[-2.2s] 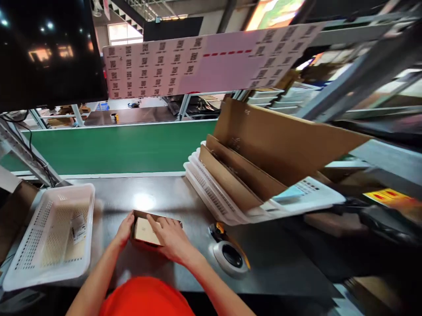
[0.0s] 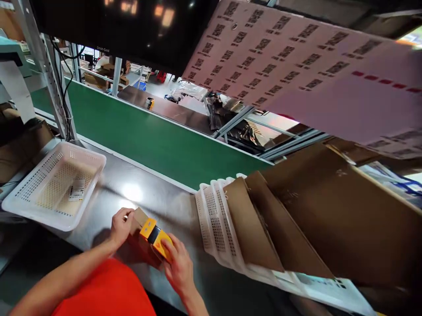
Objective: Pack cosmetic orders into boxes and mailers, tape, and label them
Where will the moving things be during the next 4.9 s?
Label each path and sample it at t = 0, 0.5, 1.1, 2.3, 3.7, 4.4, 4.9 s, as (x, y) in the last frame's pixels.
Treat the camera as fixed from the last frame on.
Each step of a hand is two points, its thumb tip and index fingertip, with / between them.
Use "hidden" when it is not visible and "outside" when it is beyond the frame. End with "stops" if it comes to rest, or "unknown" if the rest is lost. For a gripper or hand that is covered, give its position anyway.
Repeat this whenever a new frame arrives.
small brown cardboard box: (142, 235) (135, 230) (137, 231) (161, 239) hidden (139, 221) (155, 226)
yellow tape dispenser: (158, 240) (152, 236) (151, 232) (209, 296) (205, 274) (208, 272) (208, 272)
white shipping label: (77, 189) (77, 189) (77, 189) (77, 189) (77, 189) (78, 184) (113, 217)
left hand: (135, 212)/(139, 214) (140, 213)/(138, 222) (127, 211)/(127, 217) (142, 203)/(133, 215) unknown
right hand: (171, 257)/(160, 239) (162, 257)/(152, 234) (159, 248)/(150, 229) outside/(203, 295) (210, 269)/(203, 269) (136, 234)/(137, 221) (149, 227)/(143, 221)

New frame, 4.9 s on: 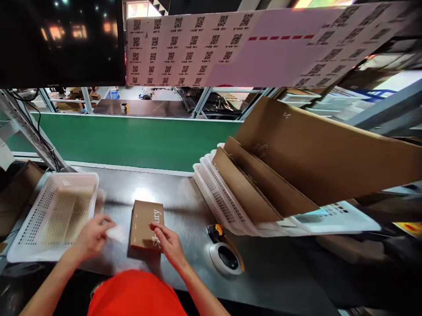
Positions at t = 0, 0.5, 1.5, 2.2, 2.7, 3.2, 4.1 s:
white shipping label: (116, 233) (144, 246) (148, 249) (150, 261) (155, 273) (149, 261) (147, 218)
left hand: (102, 235)/(115, 226) (136, 230)/(133, 223) (147, 237)/(149, 241) (152, 245)/(148, 249) (152, 256)/(151, 259) (125, 243)/(122, 249) (124, 258)/(128, 261)
right hand: (154, 230)/(148, 226) (149, 244)/(152, 243) (150, 238)/(144, 238) (150, 248)/(148, 249) (153, 256)/(151, 257) (171, 266)/(167, 269) (144, 229)/(137, 222)

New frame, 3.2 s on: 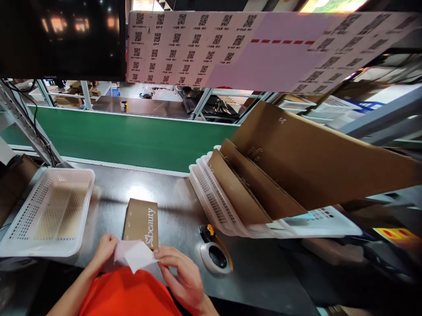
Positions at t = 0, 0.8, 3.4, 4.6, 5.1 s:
white shipping label: (140, 256) (142, 216) hidden (184, 135) (184, 135)
translucent bag with cream-colored product: hidden hidden hidden (49, 223) (72, 216)
left hand: (118, 239)/(115, 244) (116, 254)/(120, 256) unknown
right hand: (161, 262)/(157, 265) (137, 226)/(131, 219) outside unknown

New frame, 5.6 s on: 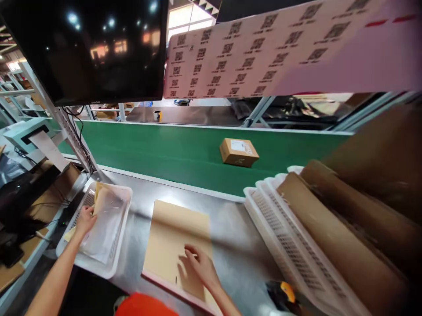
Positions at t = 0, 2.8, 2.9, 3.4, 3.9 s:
tan padded mailer: (179, 250) (198, 297) stops
translucent bag with cream-colored product: (99, 224) (206, 286) (214, 277) (205, 284) (207, 252)
left hand: (94, 217)/(95, 215) (153, 244)/(162, 249) (161, 238)/(163, 242) (196, 268)/(201, 260) (179, 227)/(175, 225)
right hand: (186, 249)/(182, 246) (254, 263)/(245, 267) (259, 270)/(245, 266) (234, 263)/(217, 258) (282, 271)/(288, 248)

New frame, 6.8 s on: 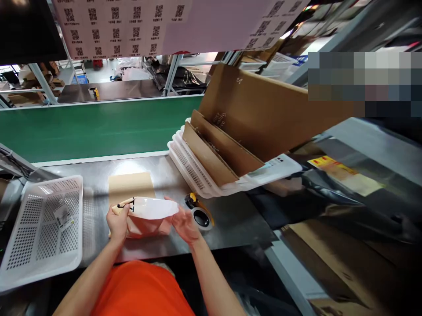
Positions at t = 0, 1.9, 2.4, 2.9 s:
translucent bag with cream-colored product: (146, 216) (156, 251) (152, 247) (155, 242)
left hand: (128, 204)/(123, 206) (130, 216)/(128, 216) (129, 215)/(131, 215) (134, 228)/(135, 225)
right hand: (181, 206)/(164, 202) (143, 223)/(143, 222) (143, 219)/(142, 219) (151, 213)/(151, 213)

